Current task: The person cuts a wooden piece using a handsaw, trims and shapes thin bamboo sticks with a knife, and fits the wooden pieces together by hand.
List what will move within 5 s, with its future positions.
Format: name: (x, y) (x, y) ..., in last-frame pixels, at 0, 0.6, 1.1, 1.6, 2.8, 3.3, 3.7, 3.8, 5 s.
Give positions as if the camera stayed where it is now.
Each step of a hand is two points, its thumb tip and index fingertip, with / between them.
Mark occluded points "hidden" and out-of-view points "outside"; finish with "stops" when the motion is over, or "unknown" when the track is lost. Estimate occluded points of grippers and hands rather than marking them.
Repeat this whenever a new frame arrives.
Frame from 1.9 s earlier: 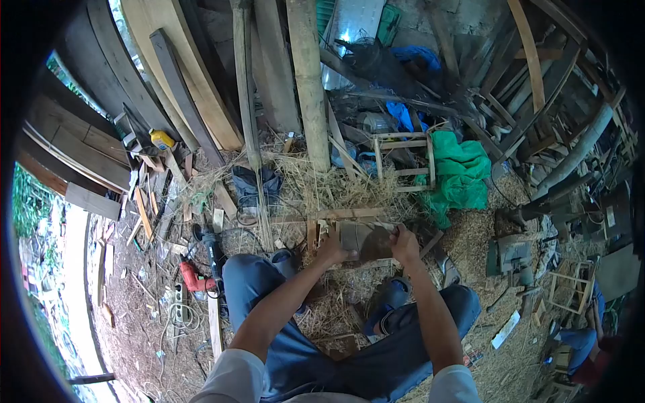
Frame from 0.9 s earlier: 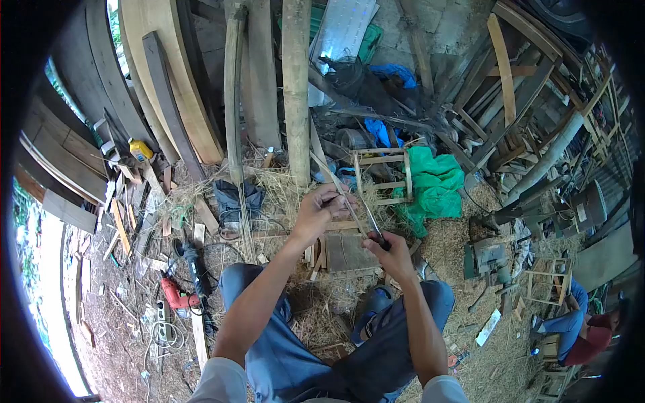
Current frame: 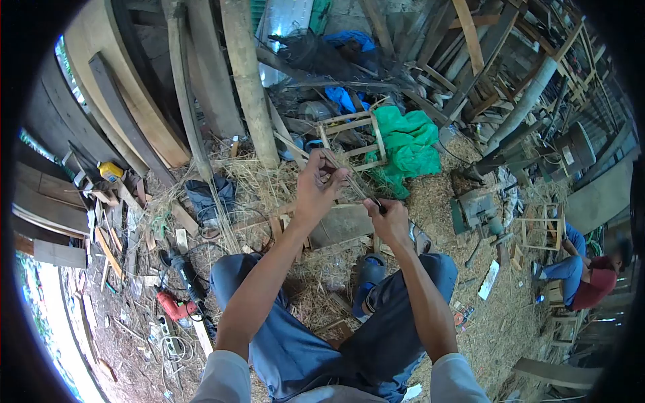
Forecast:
black-handled knife: (370, 196) (423, 190) (412, 225) (393, 233) (432, 200) (426, 191) (430, 213) (419, 219) (386, 244)
thin bamboo stick: (321, 165) (387, 169) hidden hidden hidden hidden hidden hidden hidden
narrow grey wooden slat: (396, 215) (396, 215) (396, 215) (389, 228) (409, 212) (418, 198) (392, 230) (369, 239) (351, 259)
left hand: (344, 169)/(334, 159) (395, 188)/(387, 167) (397, 221)/(394, 216) (384, 237)/(375, 227) (402, 215)/(406, 222) (402, 218)/(400, 208) (390, 248)/(397, 241) (367, 274)/(375, 271) (380, 233)/(375, 226)
right hand: (366, 201)/(375, 214) (418, 205)/(423, 207) (406, 232)/(405, 234) (388, 238)/(387, 239) (420, 203)/(418, 202) (422, 199)/(419, 203) (430, 223)/(430, 226) (425, 230)/(426, 233) (375, 251)/(374, 249)

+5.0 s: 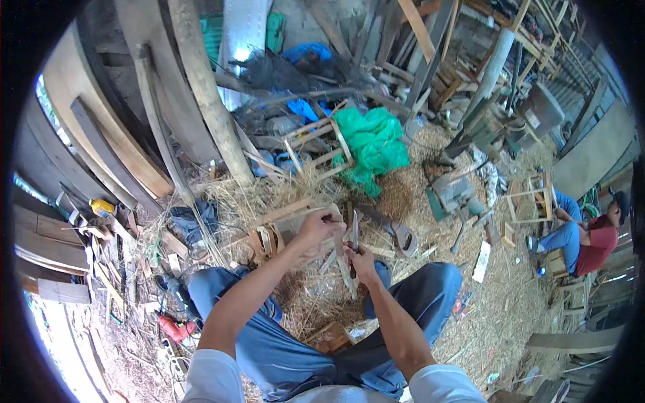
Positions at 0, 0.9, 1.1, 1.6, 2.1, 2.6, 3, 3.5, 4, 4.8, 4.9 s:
black-handled knife: (356, 240) (274, 197) (263, 195) (265, 186) (284, 205) (274, 222) (280, 216) (338, 154) (336, 166) (299, 206) (299, 206)
flat pale wood strip: (343, 260) (233, 179) (240, 229) (236, 229) (249, 204) (273, 198) (280, 198) (273, 199) (283, 204) (288, 215) (288, 214)
left hand: (343, 229)/(339, 223) (252, 193)/(251, 186) (234, 203)/(239, 201) (240, 215)/(248, 216) (261, 214)/(263, 201) (284, 229)/(282, 204) (290, 230)/(287, 211) (274, 222)/(274, 208) (291, 217)/(282, 205) (294, 221)/(289, 207) (293, 221)/(289, 206)
right hand: (345, 248)/(345, 246) (265, 216)/(272, 213) (259, 213)/(264, 214) (285, 204)/(285, 197) (293, 212)/(299, 208) (287, 222)/(297, 217) (304, 203)/(308, 205) (328, 172)/(331, 173) (301, 200)/(306, 192) (305, 223)/(307, 224) (305, 221)/(308, 221)

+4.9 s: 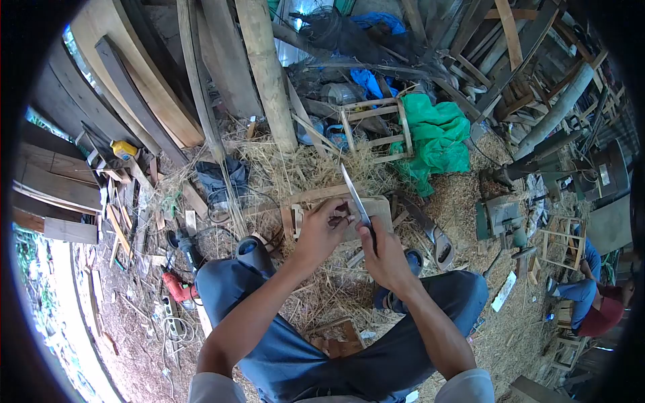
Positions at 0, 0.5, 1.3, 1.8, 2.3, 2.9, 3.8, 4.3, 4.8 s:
black-handled knife: (360, 207) (354, 204) (352, 204) (351, 201) (351, 200) (364, 211) (344, 207) stops
left hand: (345, 221)/(344, 202) (345, 218)/(343, 204) (345, 218)/(343, 204) (345, 216)/(341, 199) (338, 210)/(342, 191) (345, 217)/(341, 204) stops
right hand: (364, 229)/(366, 228) (361, 228)/(363, 224) (360, 230)/(364, 226) (357, 226)/(365, 223) (359, 225)/(367, 226) (366, 232)/(374, 235) (359, 242)/(362, 234) stops

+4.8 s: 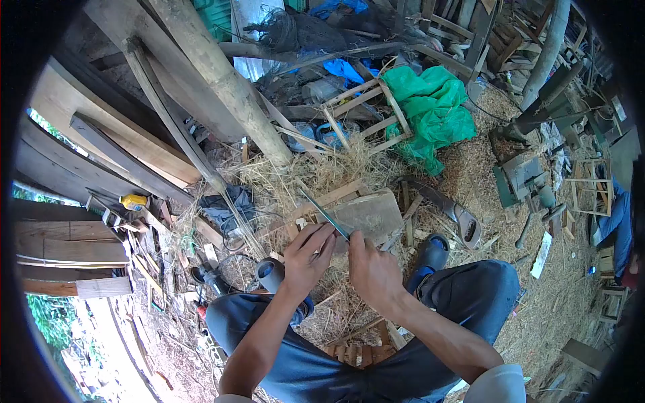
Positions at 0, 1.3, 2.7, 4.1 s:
black-handled knife: (332, 222) (348, 250) (318, 187) (323, 252)
flat pale wood strip: (329, 239) hidden (340, 224) hidden
wooden-handled hammer: (407, 210) (407, 210) (409, 216) (454, 119)
left hand: (331, 237)/(332, 227) (399, 165)/(383, 95) (322, 201)/(317, 196) (314, 246)/(314, 232)
right hand: (357, 256)/(358, 247) (352, 253)/(358, 241) (407, 234)/(407, 235) (446, 134)/(450, 142)

